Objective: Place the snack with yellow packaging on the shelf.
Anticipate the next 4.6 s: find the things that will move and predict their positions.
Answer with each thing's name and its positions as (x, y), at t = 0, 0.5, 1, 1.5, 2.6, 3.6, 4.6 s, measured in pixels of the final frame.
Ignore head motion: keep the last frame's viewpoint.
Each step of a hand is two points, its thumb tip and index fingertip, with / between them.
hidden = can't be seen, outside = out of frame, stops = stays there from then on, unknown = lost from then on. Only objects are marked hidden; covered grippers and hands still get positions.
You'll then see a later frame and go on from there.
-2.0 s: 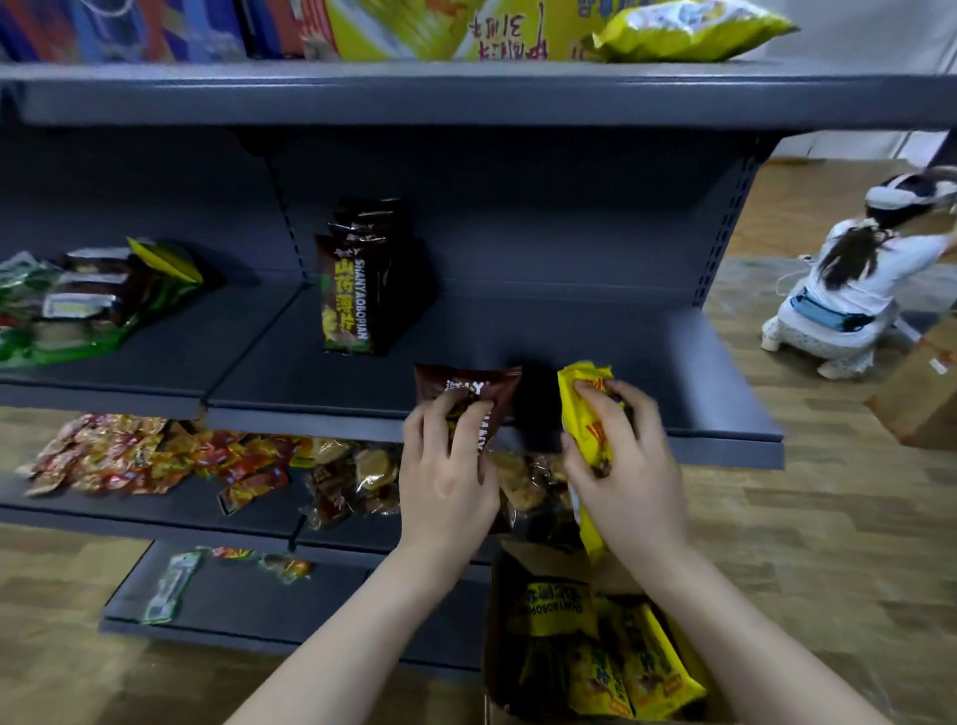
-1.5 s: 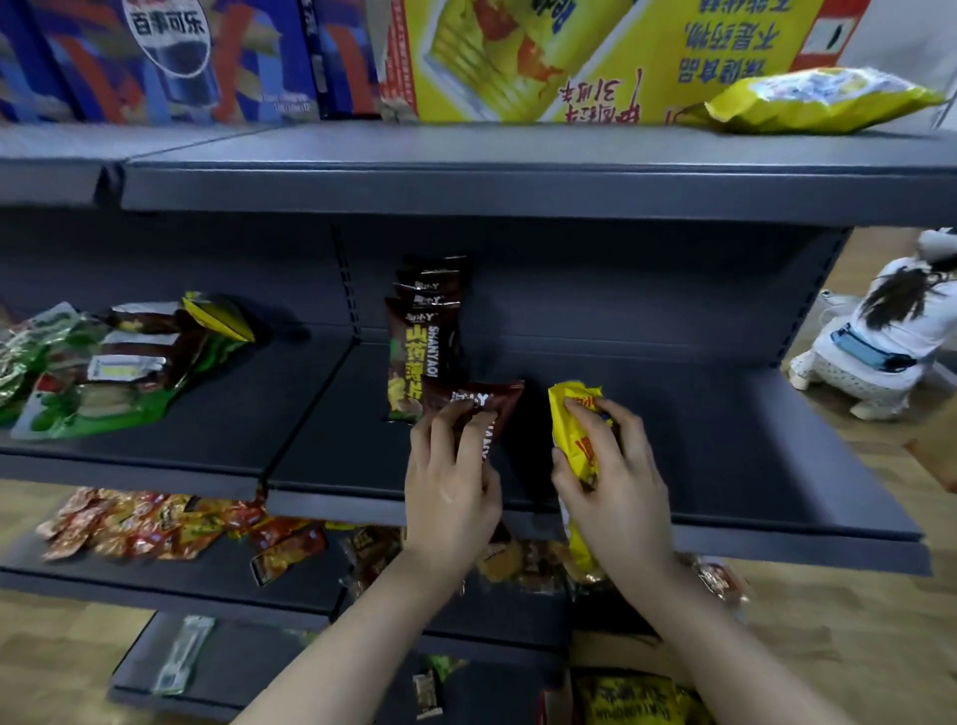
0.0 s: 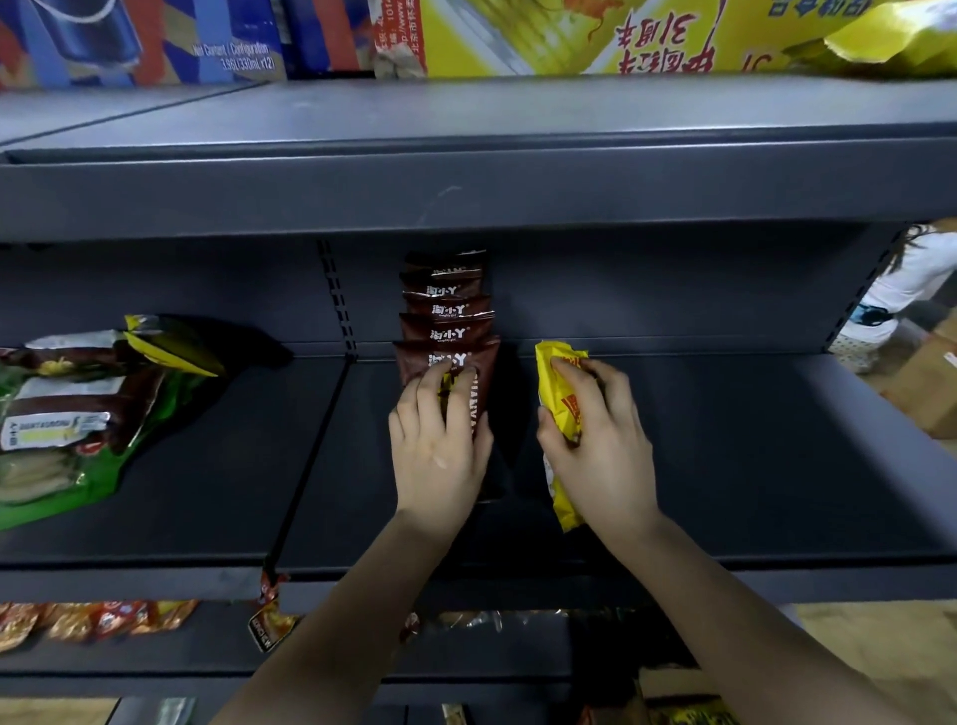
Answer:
brown snack bag: (446, 411) (442, 415) (430, 426) stops
yellow snack bag: (564, 431) (551, 417) (570, 398) (572, 410) (534, 322) (524, 315) (523, 339)
left hand: (478, 410)/(461, 370) (484, 414)/(452, 370) (564, 397)/(539, 367) (561, 364)/(576, 367) (534, 354)/(519, 332) (535, 356)/(506, 337) (717, 529)/(704, 507)
right hand: (543, 411)/(559, 359) (532, 396)/(550, 346) (553, 380)/(565, 326) (578, 392)/(605, 334) (540, 343)/(547, 332) (538, 362)/(547, 359) (765, 515)/(754, 481)

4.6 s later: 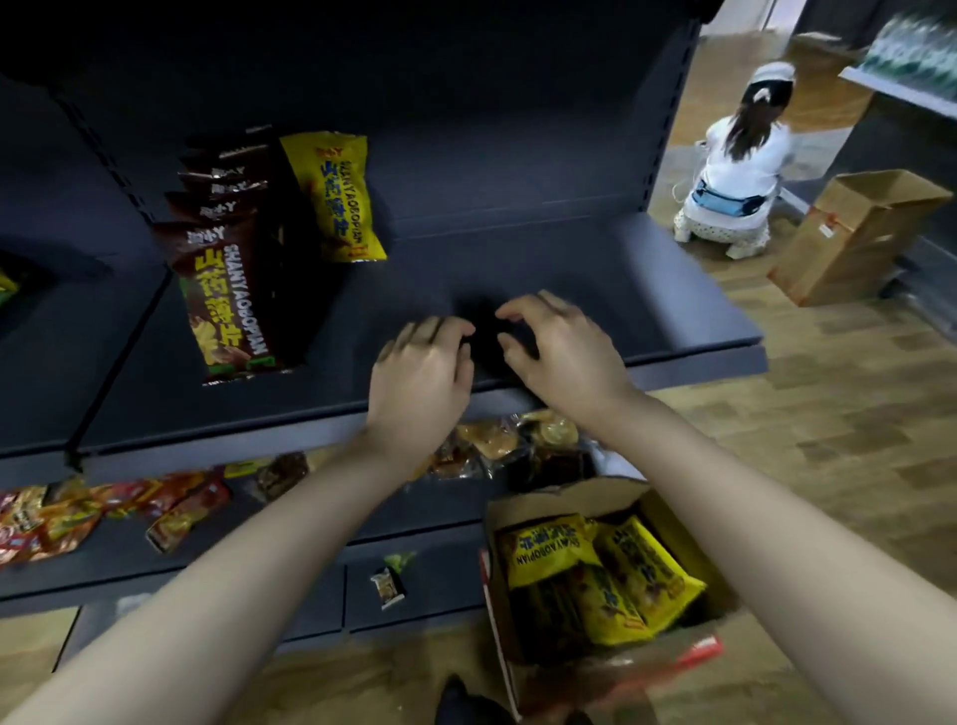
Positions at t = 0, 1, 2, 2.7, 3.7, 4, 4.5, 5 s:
left hand: (459, 349)/(464, 338) (557, 572)/(553, 556) (569, 565)/(538, 516) (556, 569)/(524, 539) (567, 592)/(545, 541) (573, 593)/(546, 541) (556, 563)/(530, 537) (563, 590)/(547, 546)
right hand: (502, 333)/(501, 308) (606, 555)/(599, 539) (584, 548)/(581, 526) (599, 563)/(599, 549) (576, 578)/(579, 547) (593, 586)/(596, 549) (592, 568)/(600, 536) (563, 582)/(565, 543)

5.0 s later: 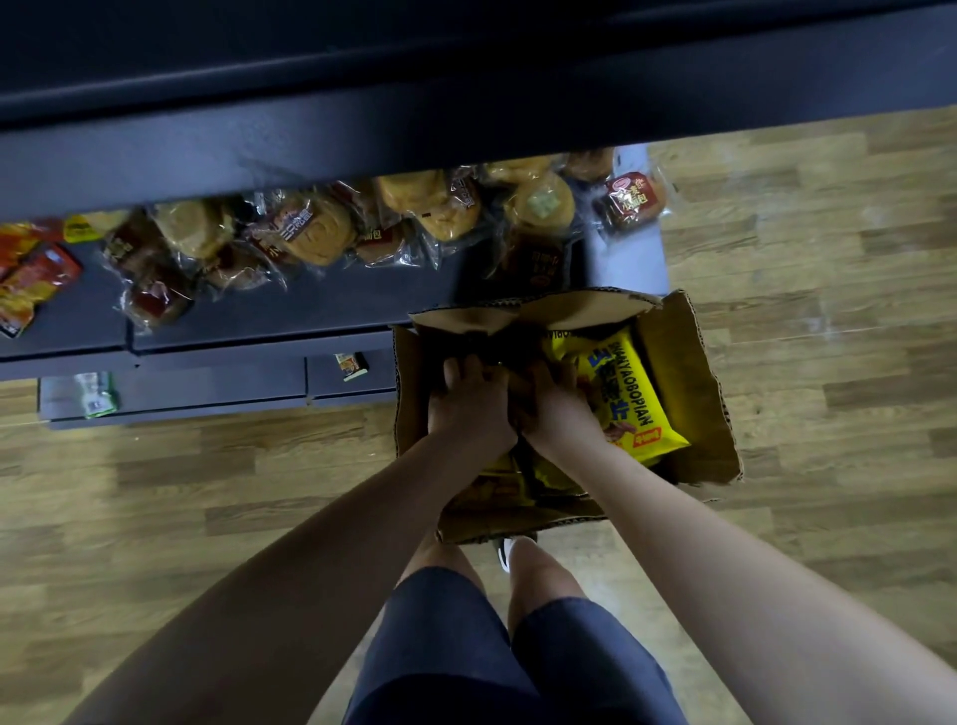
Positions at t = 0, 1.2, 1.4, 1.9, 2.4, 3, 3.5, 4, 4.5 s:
yellow snack bag: (486, 426) (464, 405) (446, 409) (331, 372) outside outside outside outside outside
yellow snack bag: (550, 419) (595, 451) (612, 489) hidden hidden hidden hidden hidden hidden
left hand: (506, 424)/(497, 368) (483, 435)/(478, 370) (458, 437)/(457, 376) (386, 443)/(335, 361) unknown
right hand: (511, 410)/(524, 362) (557, 412)/(569, 355) (560, 421)/(577, 356) (630, 451)/(654, 253) unknown

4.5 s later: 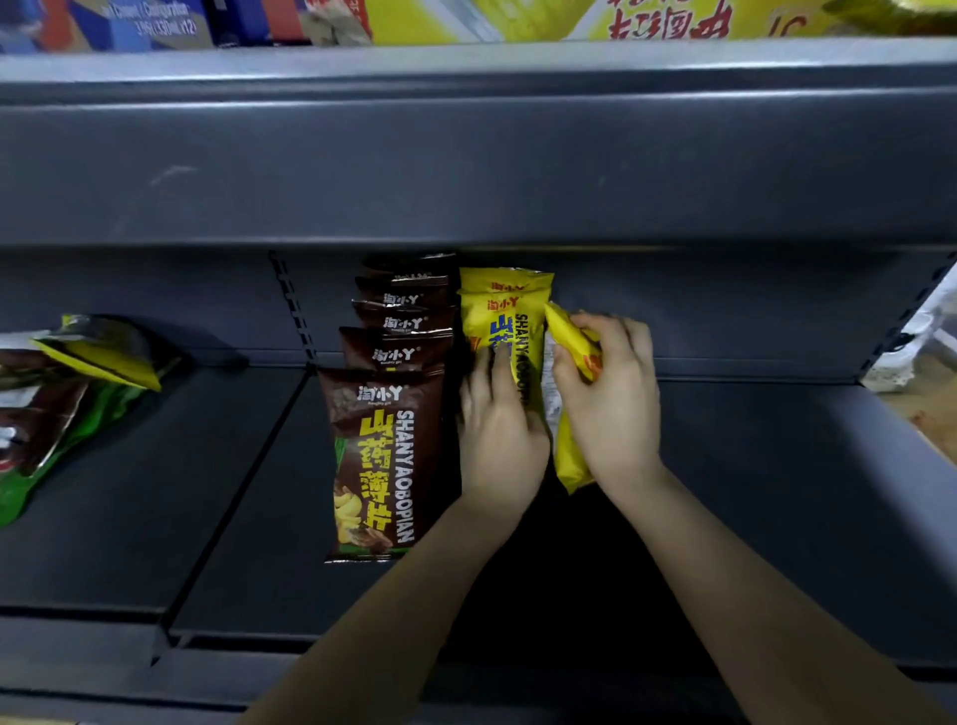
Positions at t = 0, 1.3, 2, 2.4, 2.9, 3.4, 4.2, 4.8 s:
yellow snack bag: (505, 344) (504, 299) (504, 299) (504, 299) (504, 299) (504, 299) (504, 299) hidden
yellow snack bag: (571, 393) (512, 374) (509, 372) (508, 373) (507, 372) (498, 379) stops
left hand: (518, 409)/(500, 345) (521, 423)/(466, 357) (529, 413)/(477, 347) (517, 412)/(491, 323) (515, 411)/(491, 328) (537, 490)/(525, 436) outside outside
right hand: (558, 346)/(574, 313) (495, 408)/(512, 367) (498, 399)/(509, 373) (505, 411)/(511, 382) (502, 412)/(516, 385) (572, 452)/(569, 426) outside/(882, 677) outside

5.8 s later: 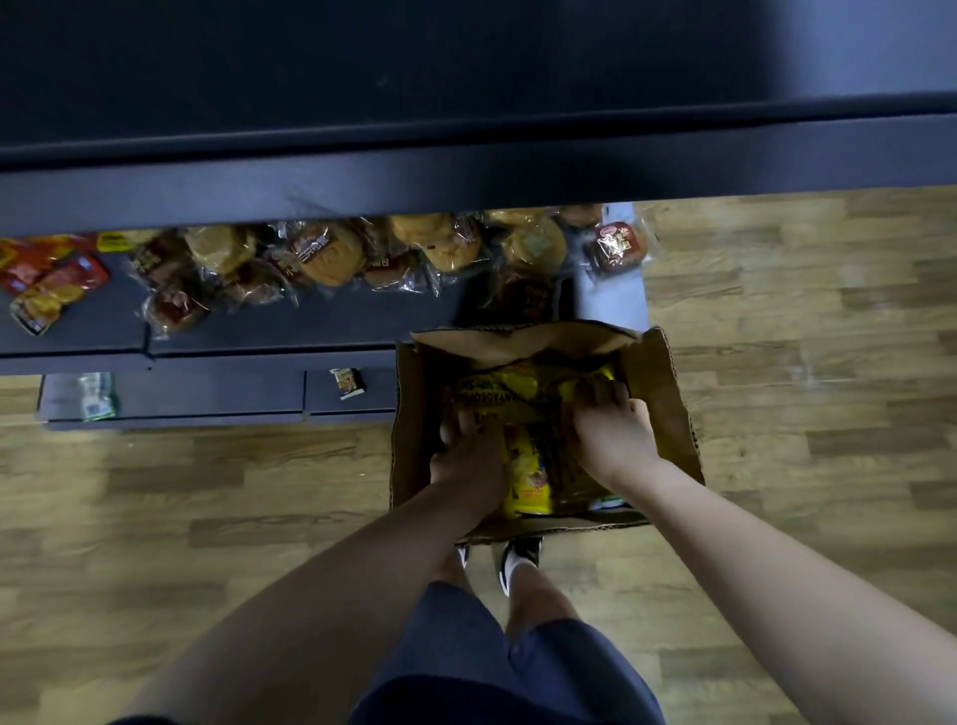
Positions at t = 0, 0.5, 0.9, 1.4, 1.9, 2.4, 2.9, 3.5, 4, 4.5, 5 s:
yellow snack bag: hidden hidden hidden hidden (489, 450) (479, 448) (467, 438) (424, 430) (284, 420) outside outside
yellow snack bag: hidden hidden hidden hidden (556, 451) (547, 450) (554, 434) (552, 429) (532, 482) (147, 47) outside
left hand: (504, 458)/(487, 411) (520, 463)/(492, 412) (510, 464)/(491, 412) (504, 455)/(497, 399) (512, 472)/(499, 407) (490, 448)/(501, 411) (477, 434)/(492, 376) (416, 449)/(421, 379) (319, 411)/(289, 324) (42, 130)/outside outside
right hand: (575, 422)/(577, 393) (560, 427)/(576, 382) (566, 426)/(570, 381) (548, 431)/(558, 409) (527, 453)/(536, 401) (533, 443)/(531, 391) (543, 425)/(558, 372) (539, 430)/(553, 344) (470, 469)/(461, 294) unknown

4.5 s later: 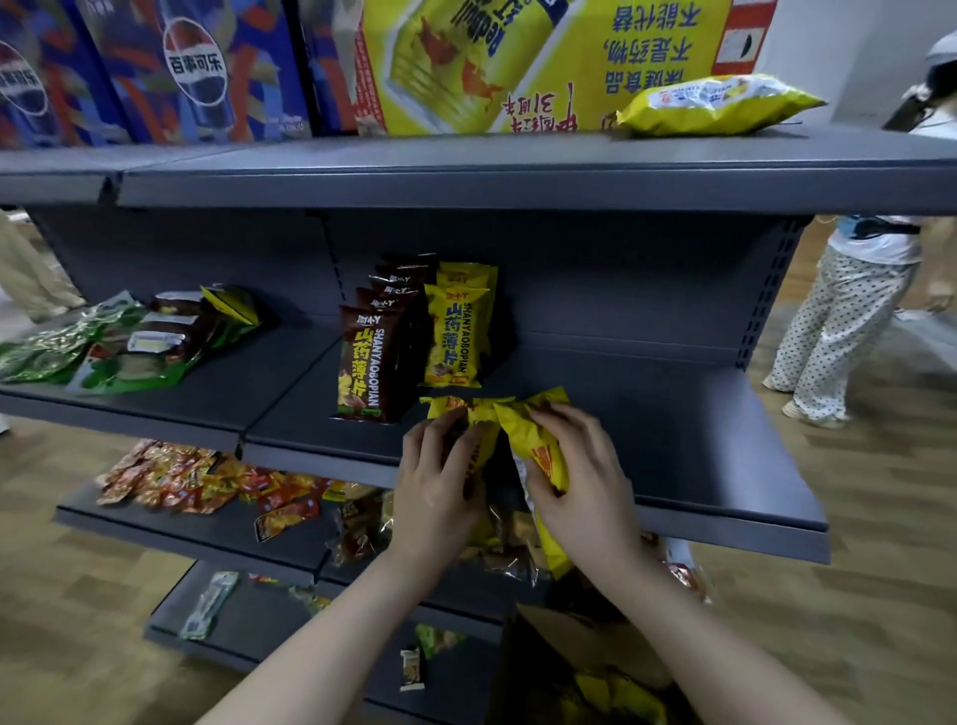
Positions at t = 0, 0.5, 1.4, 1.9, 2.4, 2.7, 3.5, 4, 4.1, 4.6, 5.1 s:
yellow snack bag: (464, 451) (446, 381) (450, 344) (447, 341) (433, 299) stops
yellow snack bag: (540, 474) (502, 391) (492, 347) (476, 354) (447, 351) (446, 357) (440, 353) (444, 358) (445, 361) (444, 361) (440, 367)
left hand: (472, 470)/(480, 423) (443, 384)/(453, 344) (475, 350)/(464, 312) (462, 352)/(455, 322) (427, 340)/(432, 319) (441, 347)/(428, 318) (450, 380)/(418, 326) (457, 391)/(416, 325) (456, 393)/(422, 329) (463, 401)/(418, 334) (387, 389)/(374, 345)
right hand: (528, 459)/(532, 413) (489, 376)/(500, 340) (487, 332)/(499, 303) (473, 339)/(485, 309) (432, 348)/(450, 318) (434, 352)/(459, 317) (416, 355)/(442, 329) (424, 360)/(447, 335) (422, 355)/(452, 334) (419, 330)/(455, 330) (417, 398)/(450, 350)

